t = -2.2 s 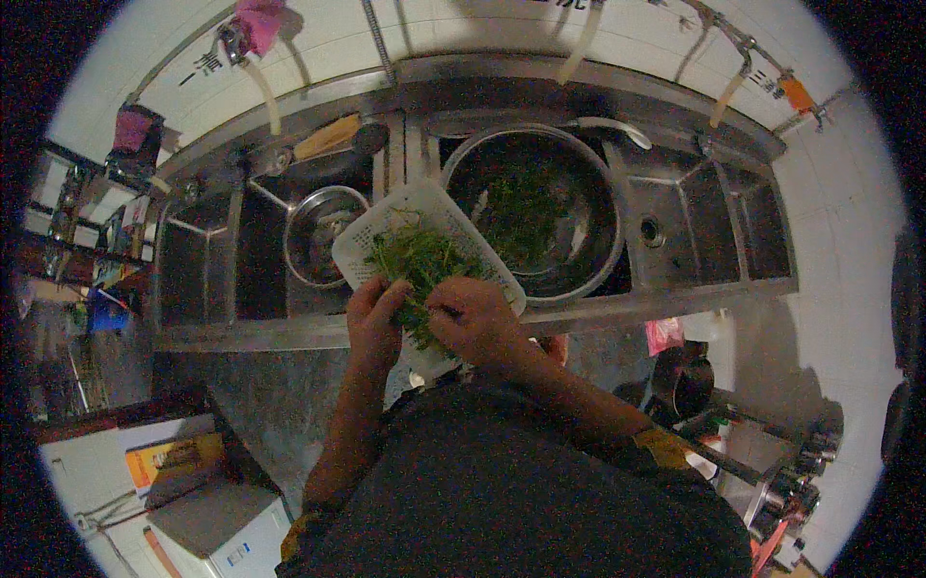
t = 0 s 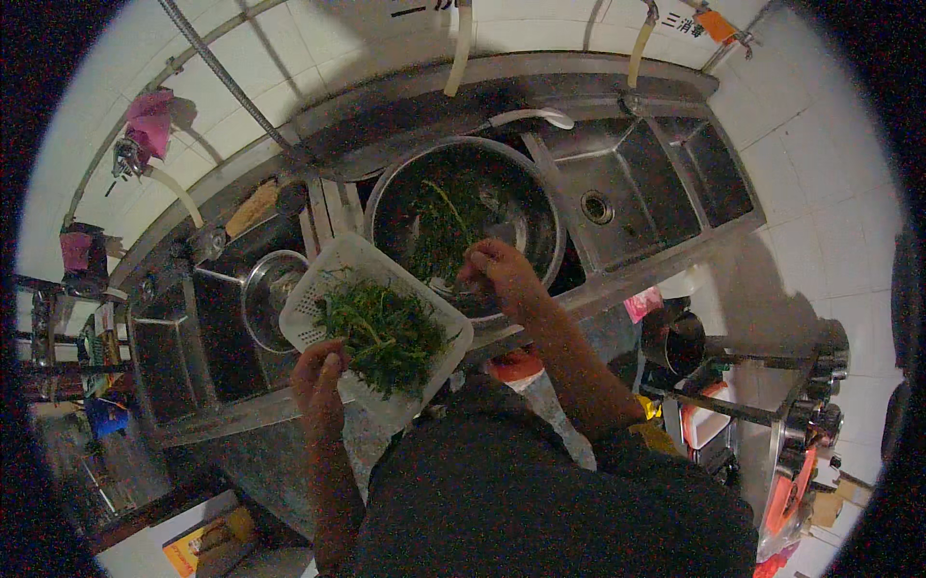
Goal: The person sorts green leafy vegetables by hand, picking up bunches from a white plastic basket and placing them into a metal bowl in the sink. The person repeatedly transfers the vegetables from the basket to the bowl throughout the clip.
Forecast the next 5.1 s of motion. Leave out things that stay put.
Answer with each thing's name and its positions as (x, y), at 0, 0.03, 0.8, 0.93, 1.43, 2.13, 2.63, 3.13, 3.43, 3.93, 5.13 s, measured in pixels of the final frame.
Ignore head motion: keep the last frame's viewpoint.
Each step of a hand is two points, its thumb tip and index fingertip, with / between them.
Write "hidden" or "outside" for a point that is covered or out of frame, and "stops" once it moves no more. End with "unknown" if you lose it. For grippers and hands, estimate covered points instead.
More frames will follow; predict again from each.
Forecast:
leafy green sprig: hidden hidden hidden hidden hidden hidden (485, 227) (356, 318) (346, 339) (353, 339) (347, 361)
left hand: (330, 359)/(334, 344) (335, 358)/(339, 343) (418, 374)/(425, 355) (380, 363)/(385, 340) (307, 351)/(313, 330) (306, 404)/(310, 386) (341, 358)/(344, 339) (331, 314)/(340, 308) (326, 330)/(332, 332) (334, 330)/(339, 336) (324, 351)/(335, 353)
right hand: (474, 251)/(469, 254) (469, 256)/(464, 259) (511, 378)/(503, 377) (546, 397)/(541, 398) (565, 354)/(560, 356) (488, 271)/(493, 263) (502, 264)/(498, 263) (404, 358)/(405, 357) (375, 370)/(375, 365) (374, 349)/(372, 348) (358, 374)/(361, 368)

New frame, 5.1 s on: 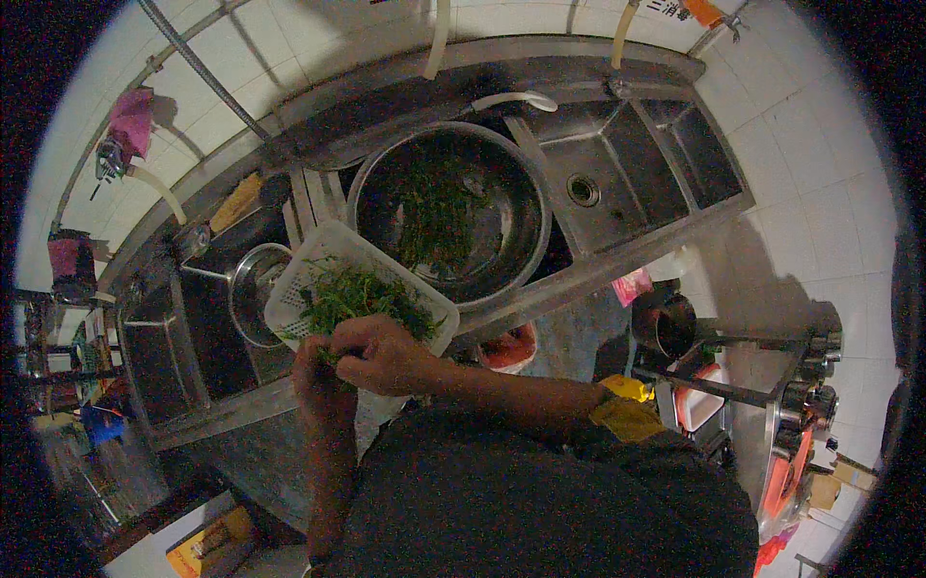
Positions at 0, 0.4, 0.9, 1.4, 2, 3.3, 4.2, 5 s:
leafy green sprig: (333, 351) (333, 321) hidden hidden hidden hidden hidden hidden
leafy green sprig: hidden hidden hidden (472, 193) (338, 340) (324, 341) (236, 379) hidden
left hand: (310, 342)/(321, 344) (271, 345)/(268, 336) (302, 389)/(301, 378) (294, 367)/(296, 356) (296, 315)/(312, 306) (308, 339)/(325, 328) (213, 382)/(230, 357) (349, 362)/(313, 341)
right hand: (344, 364)/(348, 357) (345, 333)/(346, 321) (452, 231)/(459, 232) (472, 207)/(466, 214) (382, 357)/(377, 365) (339, 350)/(337, 339) (368, 356)/(370, 353) (362, 331)/(353, 285)

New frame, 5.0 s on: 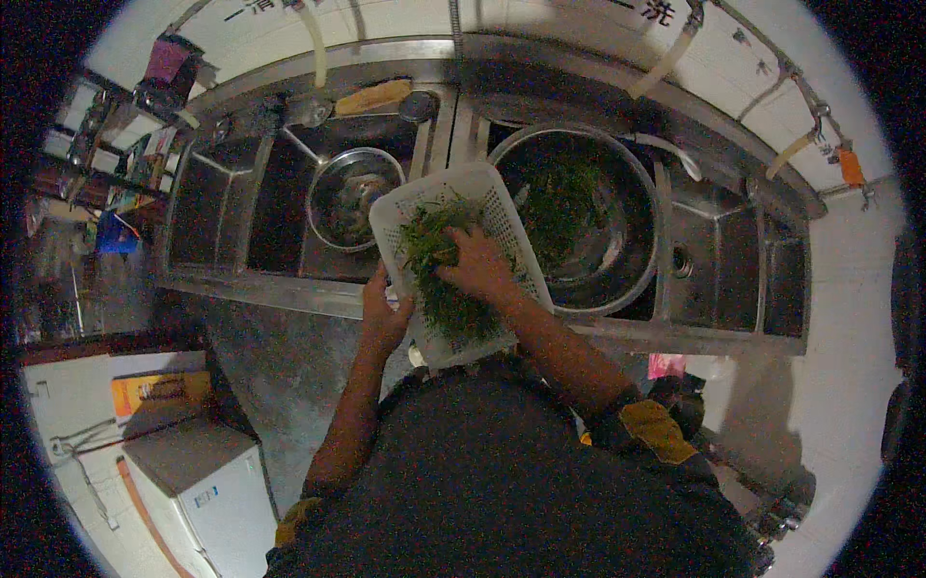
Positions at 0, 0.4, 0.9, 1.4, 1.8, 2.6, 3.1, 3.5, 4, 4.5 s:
leafy green sprig: hidden hidden hidden (533, 217) (605, 221) (454, 247) (352, 251) (433, 257) (413, 271) (466, 266)
left hand: (410, 299)/(386, 262) (402, 286)/(381, 259) (394, 304)/(377, 282) (397, 313)/(385, 295) (352, 289)/(337, 261) (440, 224)/(462, 217) (358, 256)/(377, 239) (401, 255)/(426, 243) (400, 268)/(415, 257) (408, 284)/(409, 268)
right hand: (439, 277)/(451, 232) (424, 278)/(445, 213) (546, 231)/(553, 235) (524, 231)/(528, 235) (580, 253)/(581, 249) (475, 271)/(471, 262) (482, 263)/(481, 244) (459, 278)/(461, 265) (424, 295)/(429, 292) (475, 294)/(483, 269)

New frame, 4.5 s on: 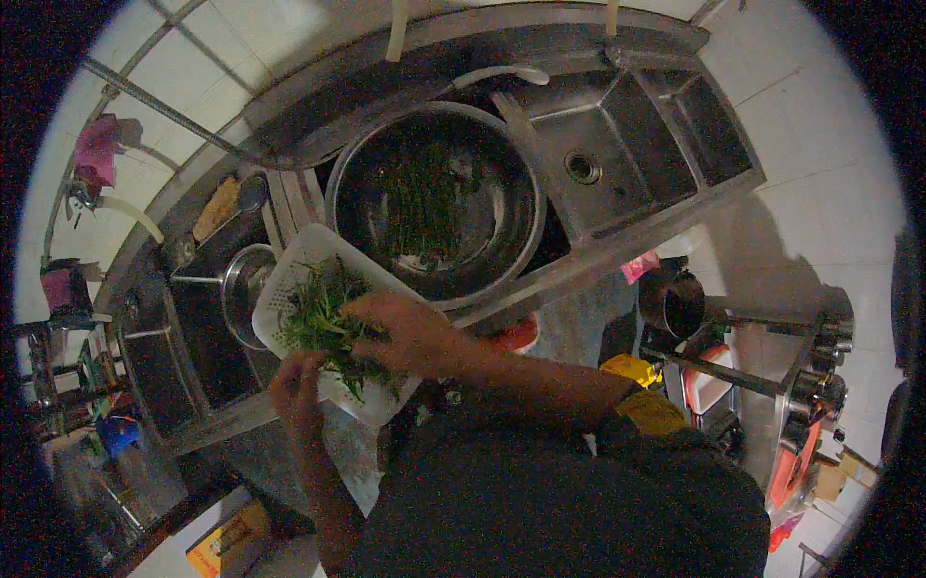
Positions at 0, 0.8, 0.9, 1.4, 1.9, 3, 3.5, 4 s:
leafy green sprig: hidden hidden (468, 199) (422, 184) (337, 307) hidden hidden hidden
leafy green sprig: hidden hidden hidden hidden hidden hidden (436, 191) (474, 161)
left hand: (313, 365)/(311, 348) (308, 372)/(303, 347) (308, 373)/(304, 348) (356, 314)/(357, 294) (335, 329)/(341, 317) (301, 375)/(296, 357) (289, 379)/(289, 365) (309, 343)/(310, 326)
right hand: (361, 346)/(358, 318) (456, 229)/(470, 221) (464, 220)/(477, 213) (409, 219)/(409, 217) (340, 307)/(341, 311) (437, 226)/(448, 222) (429, 212)/(441, 200) (463, 178)/(466, 186)

